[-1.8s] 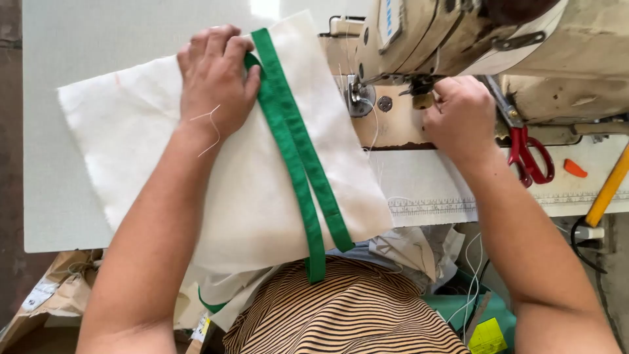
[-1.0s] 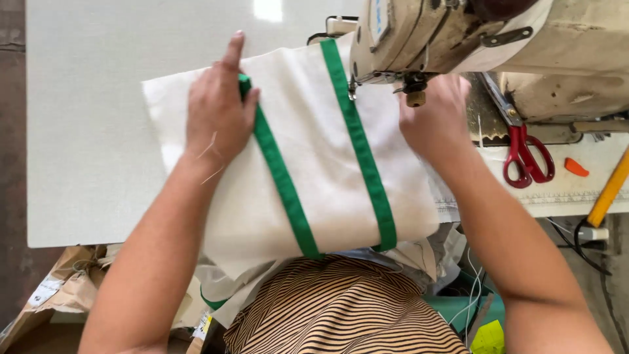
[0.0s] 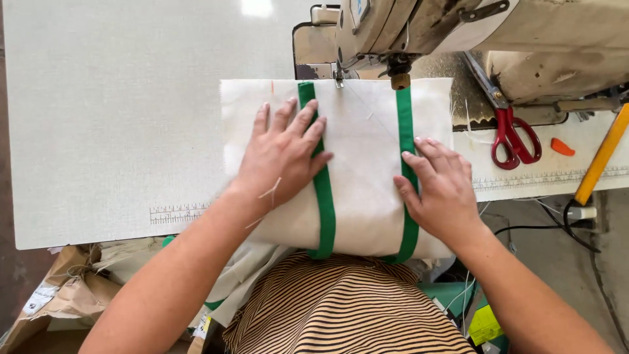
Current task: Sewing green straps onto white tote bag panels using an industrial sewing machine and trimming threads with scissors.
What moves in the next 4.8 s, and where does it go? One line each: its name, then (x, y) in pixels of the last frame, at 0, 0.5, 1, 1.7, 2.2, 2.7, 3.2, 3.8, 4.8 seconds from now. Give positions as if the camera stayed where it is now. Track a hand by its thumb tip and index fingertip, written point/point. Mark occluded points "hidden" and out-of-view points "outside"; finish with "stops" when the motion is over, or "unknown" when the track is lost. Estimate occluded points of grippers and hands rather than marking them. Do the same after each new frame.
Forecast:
white fabric tote bag panel: (344, 167) (350, 170) (356, 167) (379, 170) (384, 167) (383, 166) (382, 166) (384, 168) (393, 154)
green strap: (321, 177) (312, 175) (317, 173) (332, 173) (333, 171) (335, 171) (334, 170) (335, 169) (341, 155)
left hand: (327, 152)/(324, 120) (323, 159)/(313, 120) (328, 165)/(315, 126) (343, 162)/(341, 127) (335, 163)/(337, 128) (337, 166)/(340, 129) (337, 161)/(337, 125) (336, 156)/(333, 127) (343, 148)/(338, 95)
right hand: (395, 176)/(405, 156) (354, 106)/(358, 102) (427, 62)/(409, 48) (352, 147)/(349, 120) (335, 172)/(334, 117) (337, 173)/(336, 123) (336, 172)/(336, 123) (337, 171)/(334, 120) (345, 160)/(340, 104)

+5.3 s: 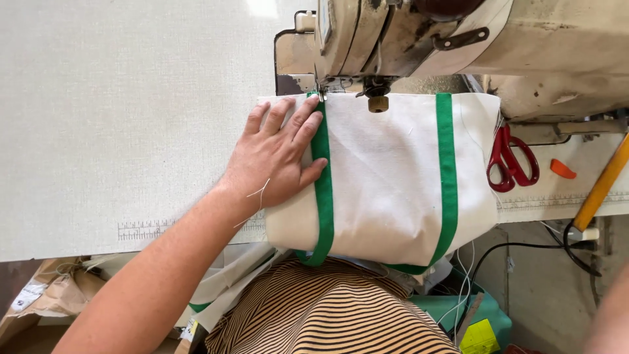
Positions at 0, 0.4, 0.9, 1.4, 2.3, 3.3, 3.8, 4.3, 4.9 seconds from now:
white fabric tote bag panel: (378, 177) (381, 181) (380, 181) (381, 186) (378, 199) (377, 184) (377, 166) (376, 145) (376, 156)
green strap: (322, 177) (324, 183) (323, 183) (324, 183) (353, 210) (322, 194) (322, 177) (323, 149) (323, 162)
left hand: (325, 162)/(319, 112) (330, 164)/(321, 114) (328, 160)/(320, 115) (337, 234)/(326, 187) (304, 233)/(297, 179) (325, 169)/(318, 119) (327, 161)/(315, 113) (327, 122)/(322, 61) (329, 262)/(317, 242)

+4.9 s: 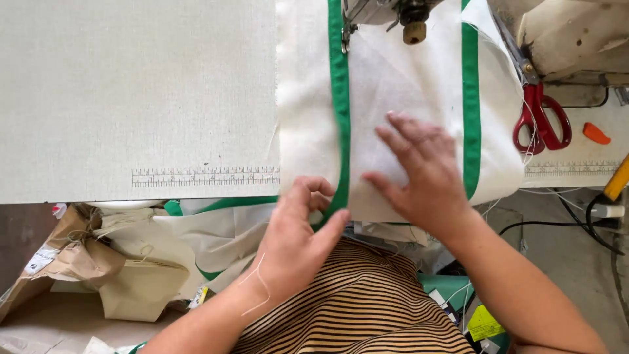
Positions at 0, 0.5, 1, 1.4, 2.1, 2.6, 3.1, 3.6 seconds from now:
white fabric tote bag panel: (398, 103) (396, 113) (398, 108) (399, 106) (394, 75) stops
green strap: (341, 108) (338, 121) (339, 118) (339, 115) (339, 84) (341, 87) stops
left hand: (344, 215)/(332, 194) (304, 130)/(316, 106) (340, 125)/(346, 77) (342, 139)/(341, 80) (343, 94)/(337, 40) (311, 209)/(305, 162) (342, 141)/(333, 94) (347, 152)/(337, 98)
right hand: (363, 176)/(379, 127) (341, 193)/(333, 178) (350, 192)/(332, 177) (341, 190)/(343, 143) (344, 145)/(342, 99) (368, 193)/(368, 163) (351, 188)/(351, 154) (357, 206)/(347, 168)

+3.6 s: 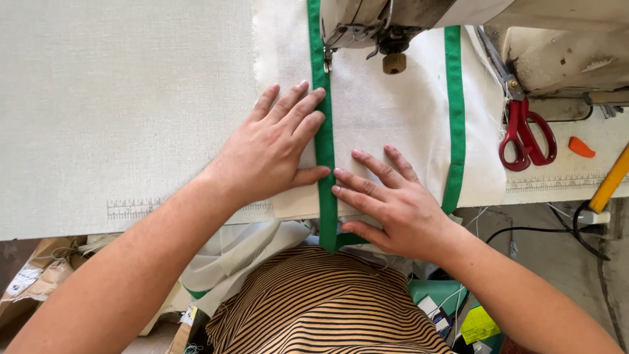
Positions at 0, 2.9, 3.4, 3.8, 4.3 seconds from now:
white fabric tote bag panel: (378, 93) outside (244, 1) (227, 13) (221, 29)
green strap: (322, 108) (319, 39) (275, 56) (232, 81) (222, 76)
left hand: (331, 171)/(320, 116) (326, 61)/outside (264, 74)/(229, 24) (315, 110)/(314, 82) (314, 112)/(318, 77)
right hand: (343, 227)/(332, 188) (541, 212)/(541, 155) (476, 112)/(458, 96) (350, 100)/(337, 71) (454, 103)/(460, 70)

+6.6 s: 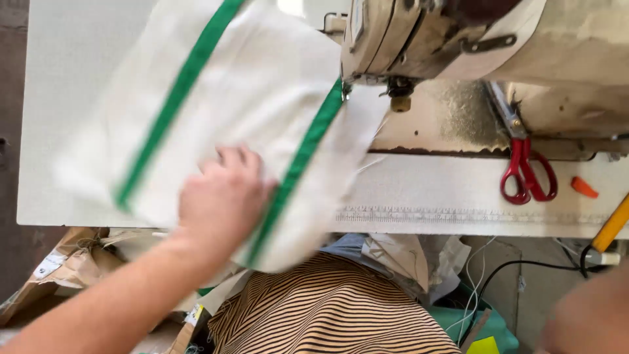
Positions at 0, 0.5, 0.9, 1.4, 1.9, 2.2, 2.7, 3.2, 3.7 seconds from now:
white fabric tote bag panel: (231, 128) (263, 166) (259, 154) (259, 132) (261, 120) (262, 103) (264, 99) (264, 86) (267, 57)
green strap: (300, 162) (338, 170) (336, 162) (338, 133) (339, 122) (339, 101) (341, 99) (340, 83) (339, 58)
left hand: (276, 177)/(246, 155) (347, 162)/(338, 117) (345, 172)/(338, 108) (345, 149)/(340, 84) (343, 216)/(342, 149) (344, 189)/(342, 125) (343, 170)/(337, 123) (340, 177)/(339, 122) (343, 135)/(340, 81)
right hand: (537, 137)/(535, 132) (343, 205)/(347, 158) (341, 199)/(343, 152) (340, 174)/(344, 128) (338, 221)/(341, 174) (339, 195)/(342, 150) (341, 194)/(342, 158) (346, 207)/(342, 179) (349, 167)/(344, 141)

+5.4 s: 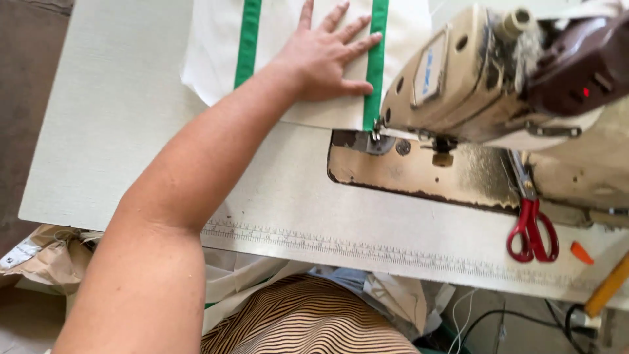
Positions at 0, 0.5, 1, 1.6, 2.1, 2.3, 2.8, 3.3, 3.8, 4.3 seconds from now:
white fabric tote bag panel: (305, 44) outside (173, 144) (159, 177) (171, 178) (164, 200) (184, 223) (177, 214) (167, 206) hidden
green strap: (376, 44) outside (190, 66) (146, 121) (149, 143) (149, 166) (164, 217) (167, 213) (154, 211) hidden
red-handled scissors: (529, 201) (529, 201) (529, 201) (529, 201) (529, 201) (519, 209) (509, 233) (301, 232) (340, 225) (504, 189)
left hand: (379, 90)/(384, 34) (358, 25)/outside (239, 101)/(195, 62) (250, 169)/(214, 101) (286, 170)/(266, 108) (284, 177)/(269, 119) (286, 206)/(253, 144) (291, 212)/(251, 139) (275, 209)/(235, 136) unknown

